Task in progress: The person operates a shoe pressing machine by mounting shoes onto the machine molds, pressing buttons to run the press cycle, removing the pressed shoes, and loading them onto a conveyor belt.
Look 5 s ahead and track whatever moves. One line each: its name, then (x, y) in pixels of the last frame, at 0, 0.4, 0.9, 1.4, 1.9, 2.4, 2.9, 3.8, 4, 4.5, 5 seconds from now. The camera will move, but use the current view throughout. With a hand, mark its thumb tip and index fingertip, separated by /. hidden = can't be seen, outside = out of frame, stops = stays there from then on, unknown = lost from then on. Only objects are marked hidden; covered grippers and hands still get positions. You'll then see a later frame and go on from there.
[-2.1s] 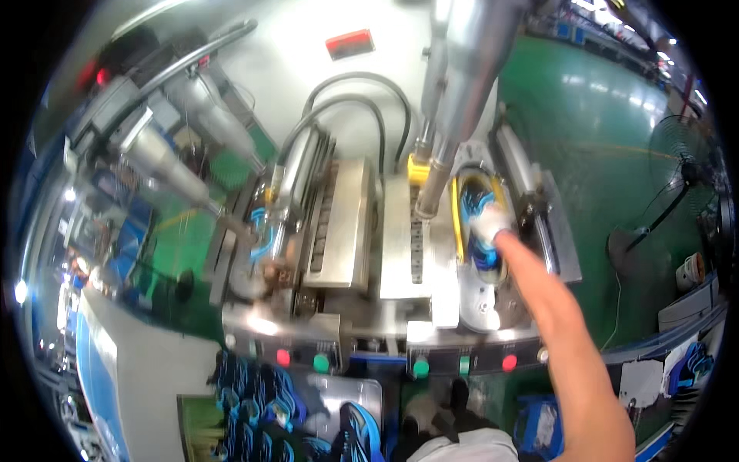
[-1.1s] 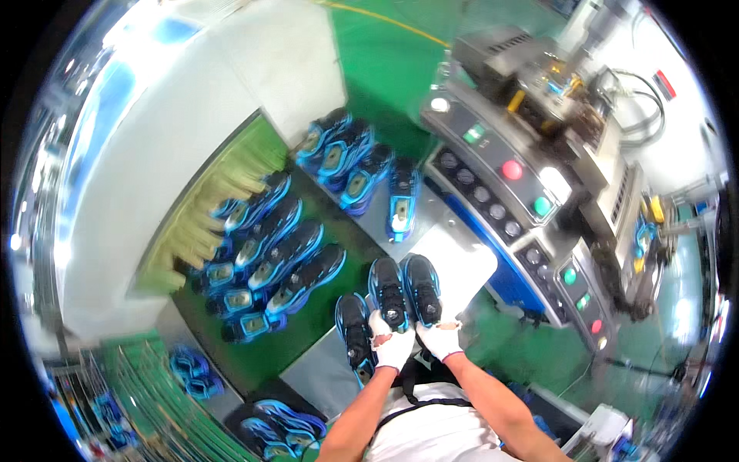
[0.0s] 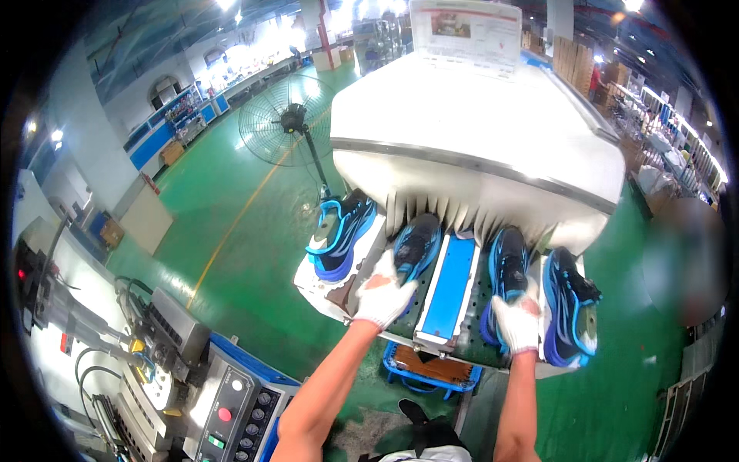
left hand: (418, 282)/(392, 253) (408, 337)/(390, 317) outside outside unknown
right hand: (503, 295)/(532, 281) (458, 269)/(470, 249) (348, 445)/(338, 430) outside outside outside outside outside outside outside (150, 458)/(150, 454)

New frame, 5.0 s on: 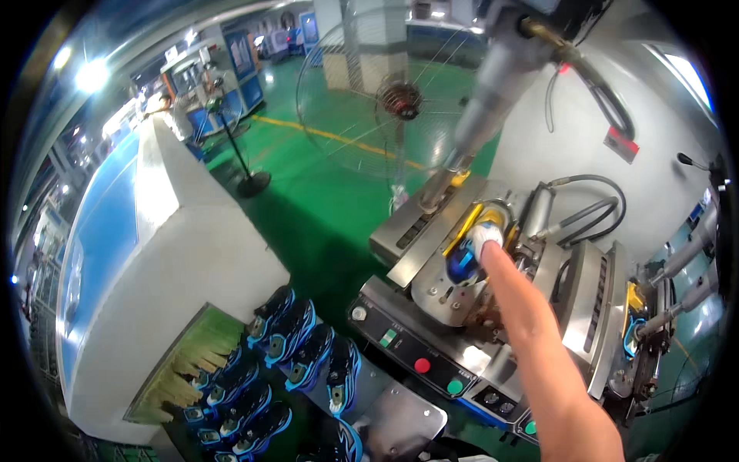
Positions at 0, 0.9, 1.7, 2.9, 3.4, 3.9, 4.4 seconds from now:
black and blue sneaker: (473, 248) (375, 219) stops
black and blue sneaker: (341, 441) outside outside hidden hidden hidden hidden
black and blue sneaker: outside outside outside outside outside outside (495, 450)
left hand: outside outside outside outside outside (218, 458)/(239, 461) (543, 422)/(561, 400)
right hand: (445, 245)/(447, 244) (424, 390)/(422, 363) outside outside outside/(411, 459) outside outside/(499, 448)

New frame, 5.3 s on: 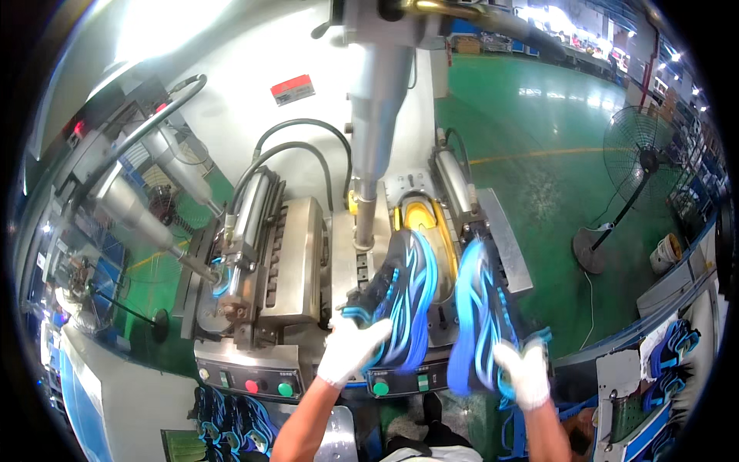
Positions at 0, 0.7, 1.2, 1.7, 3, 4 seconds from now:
black and blue sneaker: (395, 300) (319, 455) stops
black and blue sneaker: (487, 318) (450, 231) (441, 228) stops
black and blue sneaker: outside outside outside outside (341, 402) (320, 385)
left hand: (379, 329)/(367, 317) (337, 457)/(316, 461) outside outside (259, 421)/(246, 405) (225, 399)/(215, 387)
right hand: (497, 349)/(509, 338) (438, 219)/(456, 208) (404, 377)/(393, 349) outside/(350, 447) (380, 428)/(369, 406) (353, 419)/(357, 413)

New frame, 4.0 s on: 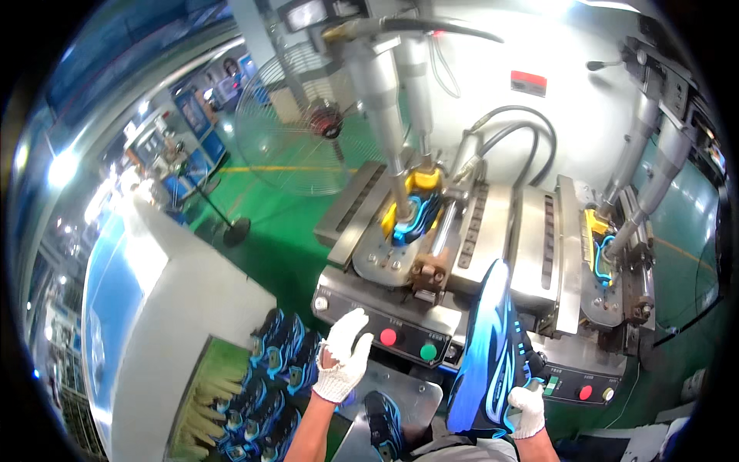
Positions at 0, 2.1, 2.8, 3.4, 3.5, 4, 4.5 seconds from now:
black and blue sneaker: (385, 425) (385, 425) (365, 432) outside outside hidden hidden
black and blue sneaker: (416, 217) (330, 441) (314, 458) (319, 458) outside hidden hidden
black and blue sneaker: (494, 352) (425, 223) (284, 199) stops
left hand: (368, 337)/(365, 320) (356, 459)/(330, 459) outside outside/(306, 448) outside/(317, 460) outside (332, 450)/(330, 435)
right hand: (509, 393)/(513, 389) (412, 219)/(419, 218) (386, 440)/(397, 432) outside outside unknown

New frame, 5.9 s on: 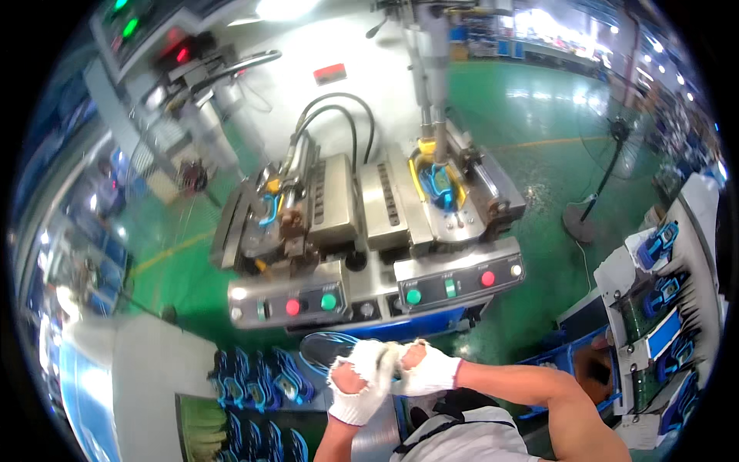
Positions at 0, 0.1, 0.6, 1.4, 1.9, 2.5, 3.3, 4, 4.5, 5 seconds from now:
black and blue sneaker: (439, 185) (439, 185) (430, 186) (393, 328) (357, 401) stops
black and blue sneaker: (346, 352) (399, 339) (520, 324) (450, 184) (440, 180) (449, 177) stops
black and blue sneaker: (382, 439) (382, 439) (382, 439) (382, 439) (382, 439) (333, 454) (360, 357) (407, 299) (396, 312) (393, 306)
left hand: (393, 354)/(394, 351) (430, 320)/(434, 298) (443, 188)/(418, 190) (390, 365)/(366, 361) (376, 408)/(357, 415) outside (301, 382)/(283, 367) (291, 335)/(276, 318) (308, 384)/(290, 372) (279, 311)/(264, 294)
right hand: (389, 384)/(383, 357) (429, 368)/(431, 339) (540, 338)/(542, 335) (442, 188)/(450, 185) (430, 198)/(439, 177) (435, 366)/(421, 331) (384, 371)/(373, 364) (432, 318)/(412, 298) (417, 328)/(398, 305) (405, 323)/(407, 319)

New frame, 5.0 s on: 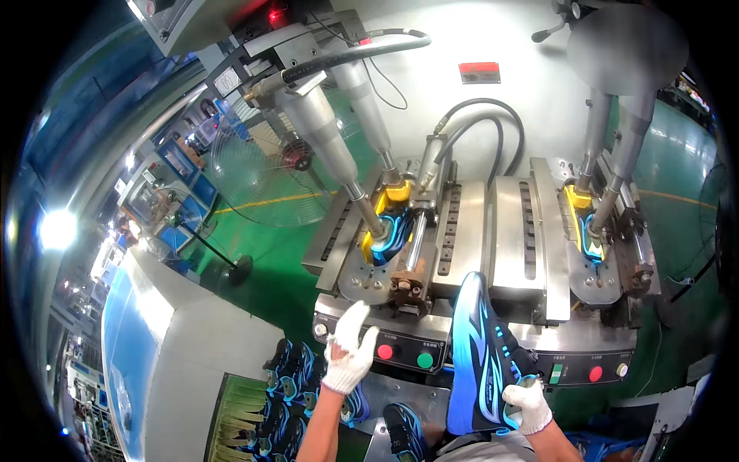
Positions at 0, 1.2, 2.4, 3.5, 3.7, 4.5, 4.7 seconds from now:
black and blue sneaker: (405, 432) (405, 432) (405, 432) outside hidden hidden hidden
black and blue sneaker: (393, 233) (356, 273) (370, 438) outside outside hidden hidden
black and blue sneaker: (485, 356) (429, 284) hidden hidden hidden (315, 215) (315, 215)
left hand: (372, 338)/(362, 316) (357, 279)/(330, 255) (383, 452)/(369, 452) outside outside outside outside
right hand: (496, 396)/(500, 392) (478, 342)/(475, 328) (432, 344)/(418, 318) outside outside outside outside/(489, 444)

